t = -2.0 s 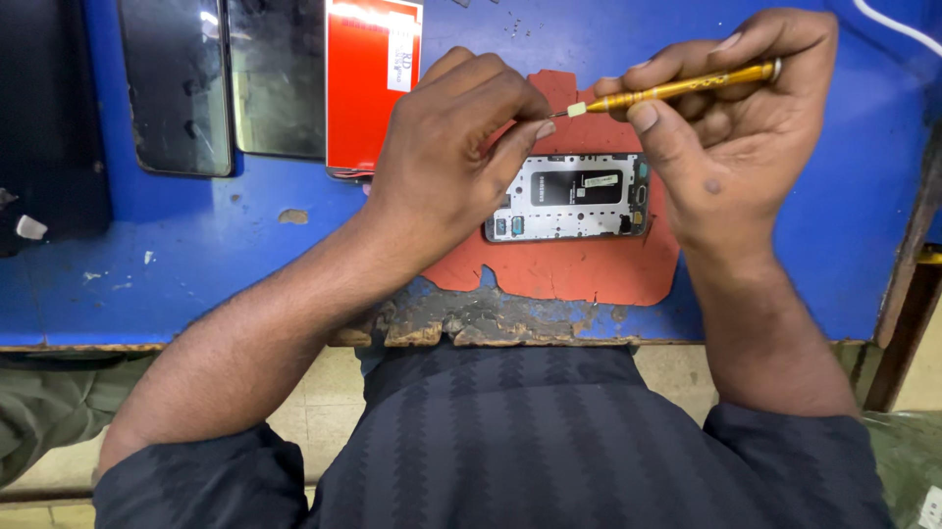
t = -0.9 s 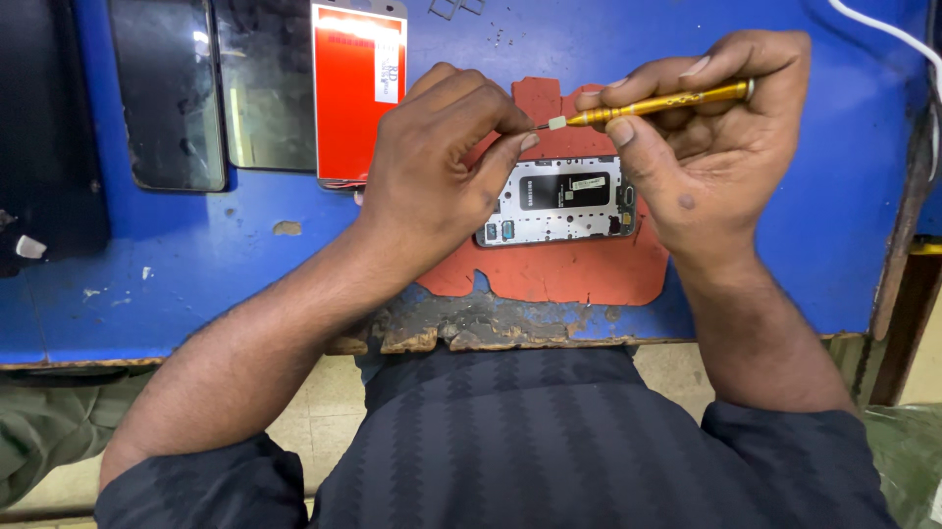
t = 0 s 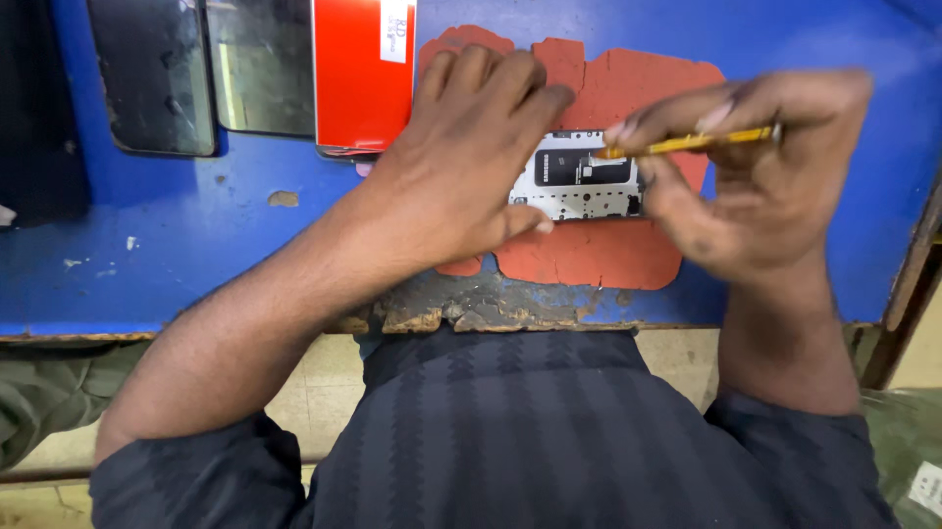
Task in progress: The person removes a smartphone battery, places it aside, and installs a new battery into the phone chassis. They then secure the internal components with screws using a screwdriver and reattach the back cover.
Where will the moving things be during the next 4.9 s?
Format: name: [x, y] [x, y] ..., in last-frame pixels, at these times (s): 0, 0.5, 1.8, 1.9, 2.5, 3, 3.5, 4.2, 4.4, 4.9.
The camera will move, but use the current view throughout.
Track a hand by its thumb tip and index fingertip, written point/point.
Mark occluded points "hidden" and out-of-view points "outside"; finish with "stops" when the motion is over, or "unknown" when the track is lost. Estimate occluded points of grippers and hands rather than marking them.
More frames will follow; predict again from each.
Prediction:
gold precision screwdriver: [684, 143] [610, 226] hidden hidden hidden [620, 115] [686, 7] [694, 74] [684, 94] [701, 93]
left hand: [539, 220]/[562, 96] [536, 232]/[556, 131] [534, 227]/[557, 125] [534, 228]/[556, 125] [533, 229]/[557, 129] [555, 223]/[571, 123] [527, 91]/[526, 53] [540, 103]/[532, 100] [541, 107]/[529, 100] [553, 110]/[534, 98]
right hand: [652, 160]/[714, 128] [607, 226]/[642, 221] [580, 236]/[604, 223] [582, 239]/[596, 230] [574, 245]/[578, 225] outside [643, 25]/outside [654, 82]/[754, 52] [636, 94]/[748, 66] [659, 91]/[760, 80]

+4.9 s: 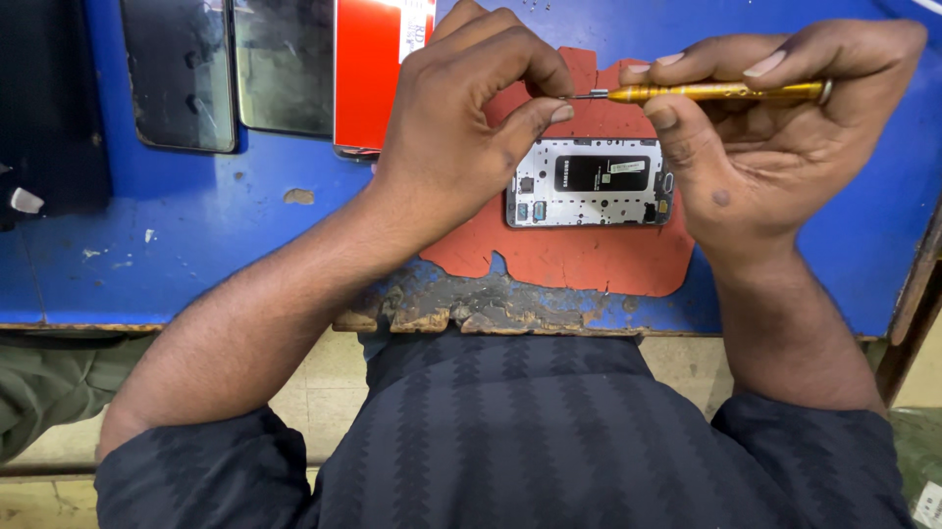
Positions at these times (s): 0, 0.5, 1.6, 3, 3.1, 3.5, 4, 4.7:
gold precision screwdriver: [706, 93] [700, 98] [593, 132] [586, 132] [635, 92] [663, 28] [701, 46] [689, 85]
left hand: [563, 109]/[545, 96] [566, 112]/[546, 101] [518, 145]/[515, 122] [516, 143]/[512, 121] [515, 139]/[515, 118] [531, 128]/[517, 104] [556, 84]/[544, 51] [543, 88]/[532, 81]
right hand: [666, 91]/[763, 80] [654, 100]/[751, 90] [567, 139]/[603, 106] [568, 139]/[597, 111] [599, 103]/[625, 80] outside/[664, 43] [691, 54]/[776, 31] [673, 78]/[737, 89]

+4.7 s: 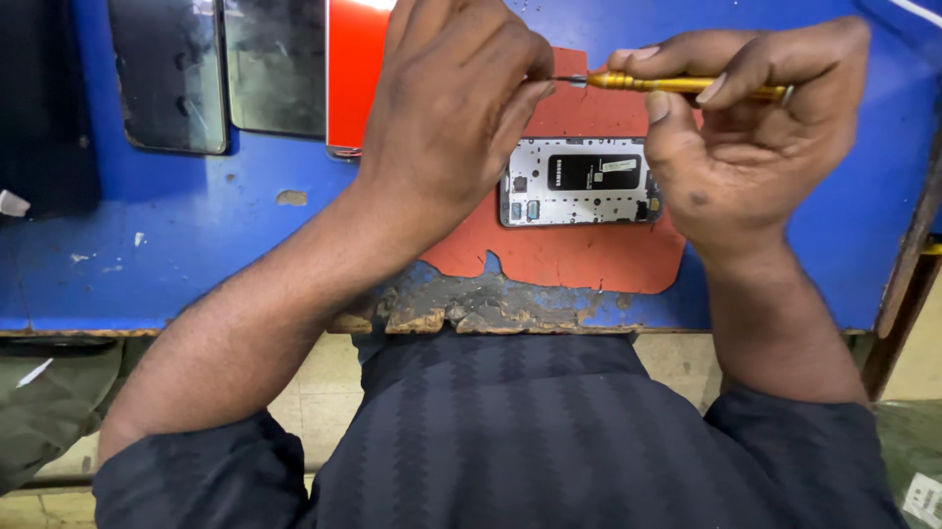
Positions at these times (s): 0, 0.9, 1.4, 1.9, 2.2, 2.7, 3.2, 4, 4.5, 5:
gold precision screwdriver: [680, 85] [659, 94] [643, 166] [581, 214] hidden hidden hidden [591, 182] outside [704, 48]
left hand: [536, 89]/[524, 82] [545, 115]/[535, 93] [513, 224]/[528, 125] [526, 225]/[536, 115] [531, 223]/[534, 117] [525, 224]/[541, 112] [523, 228]/[541, 114] [524, 228]/[541, 113] [536, 215]/[538, 114] [545, 111]/[547, 64]
right hand: [663, 78]/[727, 89] [650, 93]/[716, 83] [633, 162]/[684, 146] [572, 201]/[595, 199] [560, 229]/[575, 205] [557, 238]/[564, 215] [551, 237]/[554, 210] [579, 189]/[592, 155] [617, 14]/outside [665, 47]/outside

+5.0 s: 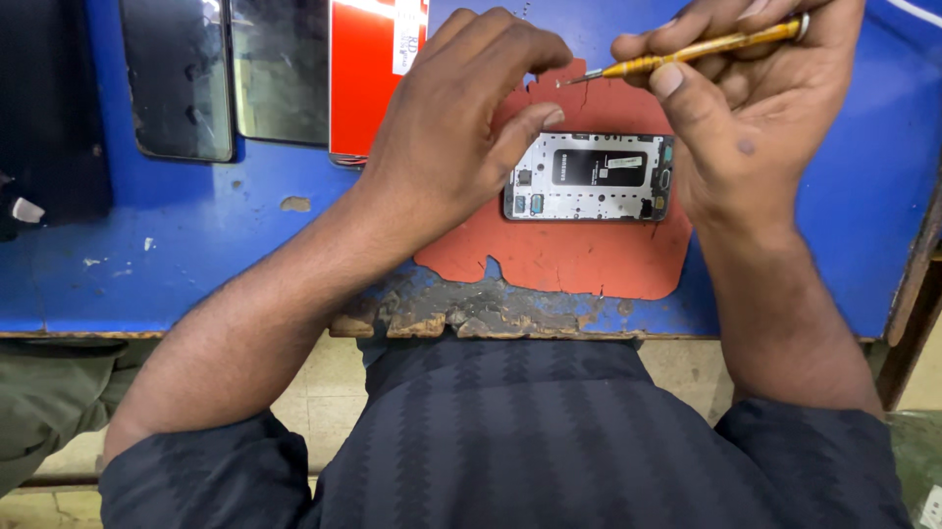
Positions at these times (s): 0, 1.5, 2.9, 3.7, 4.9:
gold precision screwdriver: [696, 51] [577, 129] [548, 132] [550, 135] [662, 102]
left hand: [542, 114]/[542, 69] [505, 54]/[492, 48] [488, 50]/[492, 51] [504, 65]/[497, 65] [535, 113]/[523, 99]
right hand: [658, 51]/outside [556, 131]/[585, 105] [533, 153]/[541, 120] [540, 144]/[553, 103] [616, 105]/[699, 73]

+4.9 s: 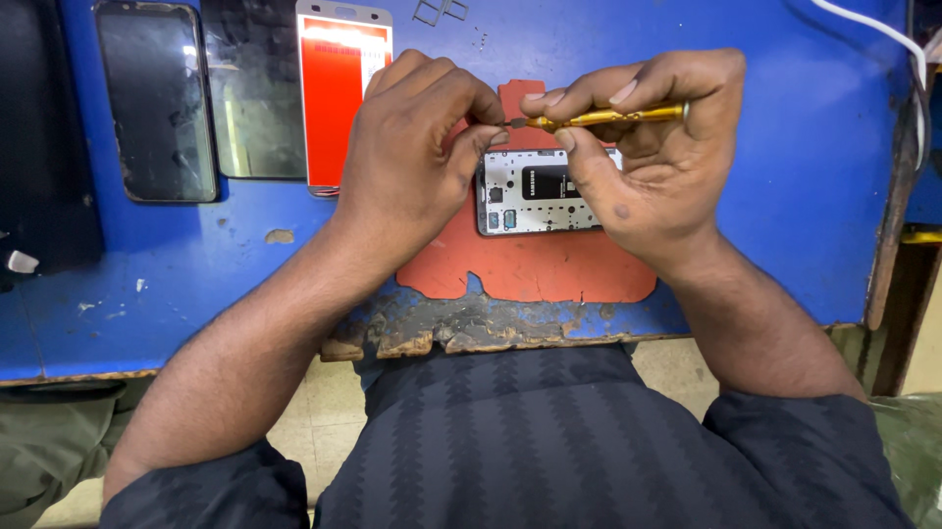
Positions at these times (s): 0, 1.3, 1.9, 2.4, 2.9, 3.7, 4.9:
gold precision screwdriver: [606, 118] [528, 234] hidden hidden hidden hidden [616, 75]
left hand: [497, 134]/[483, 122] [489, 173]/[493, 158] [488, 175]/[495, 155] [490, 174]/[504, 150] [478, 166]/[505, 145] [472, 167]/[503, 148] [496, 123]/[491, 96]
right hand: [567, 123]/[633, 90] [528, 234]/[540, 243] [497, 252]/[498, 233] [491, 261]/[492, 234] [495, 259]/[488, 232] [497, 251]/[488, 227] [580, 85]/[654, 55]

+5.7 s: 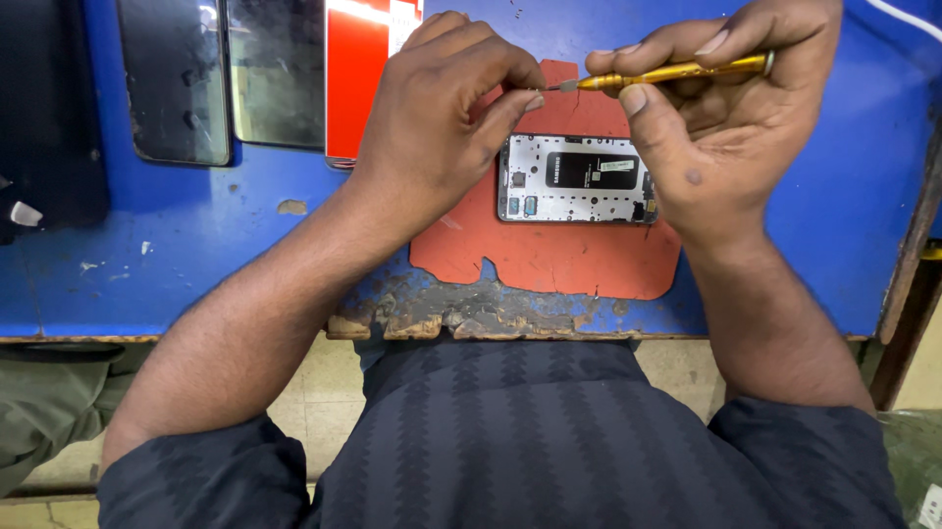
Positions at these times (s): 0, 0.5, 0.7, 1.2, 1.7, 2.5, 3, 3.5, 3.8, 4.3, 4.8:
gold precision screwdriver: [670, 73] [658, 88] [687, 83] [706, 128] [715, 128] [684, 135] [685, 126] [686, 122] [731, 119] [672, 156] [657, 164]
left hand: [536, 100]/[527, 90] [529, 102]/[526, 90] [516, 92]/[519, 76] [524, 130]/[528, 124] [521, 122]/[530, 119] [546, 143]/[538, 133] [549, 154]/[534, 141] [553, 159]/[532, 145] [563, 164]/[532, 144] stops
right hand: [634, 73]/[718, 59] [627, 89]/[706, 76] [655, 88]/[737, 73] [676, 127]/[734, 113] [674, 122]/[725, 109] [649, 130]/[684, 106] [654, 133]/[686, 106] [648, 127]/[677, 99] [667, 116]/[748, 92] [637, 154]/[714, 129] [620, 162]/[696, 141]

